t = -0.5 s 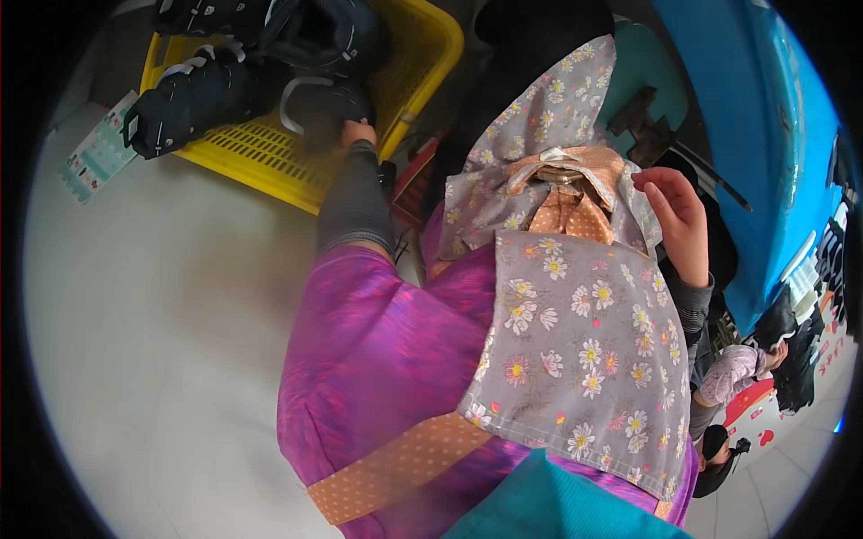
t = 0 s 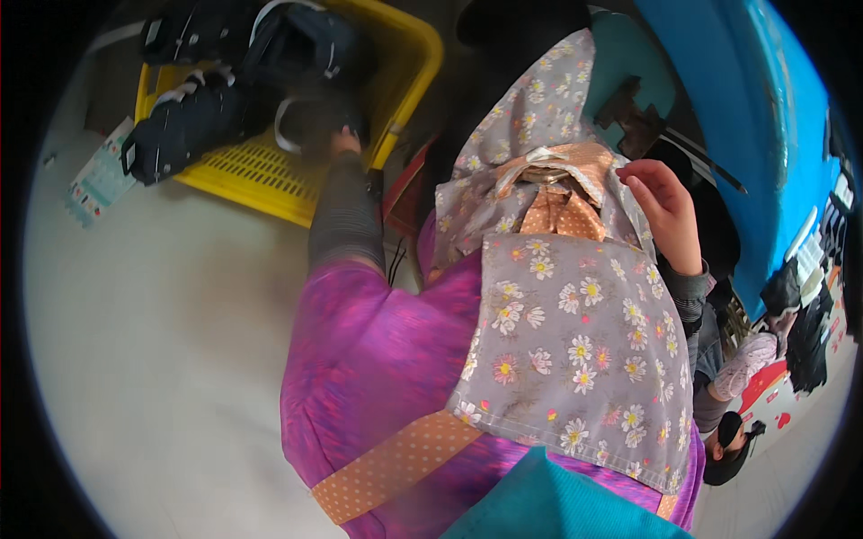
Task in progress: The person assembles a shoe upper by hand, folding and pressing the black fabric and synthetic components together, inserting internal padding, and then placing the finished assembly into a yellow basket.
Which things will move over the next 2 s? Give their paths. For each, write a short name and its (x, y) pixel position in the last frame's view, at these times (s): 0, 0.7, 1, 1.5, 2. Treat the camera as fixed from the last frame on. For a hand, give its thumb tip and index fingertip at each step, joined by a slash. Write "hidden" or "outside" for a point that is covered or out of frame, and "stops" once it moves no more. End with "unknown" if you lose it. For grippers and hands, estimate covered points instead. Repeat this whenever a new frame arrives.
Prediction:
black shoe upper with grey trim: (317, 124) (288, 134) hidden hidden hidden
left hand: (339, 125)/(327, 133) (320, 112)/(318, 112) unknown
right hand: (631, 180)/(627, 170) (645, 176)/(640, 162) (676, 197)/(671, 182) unknown

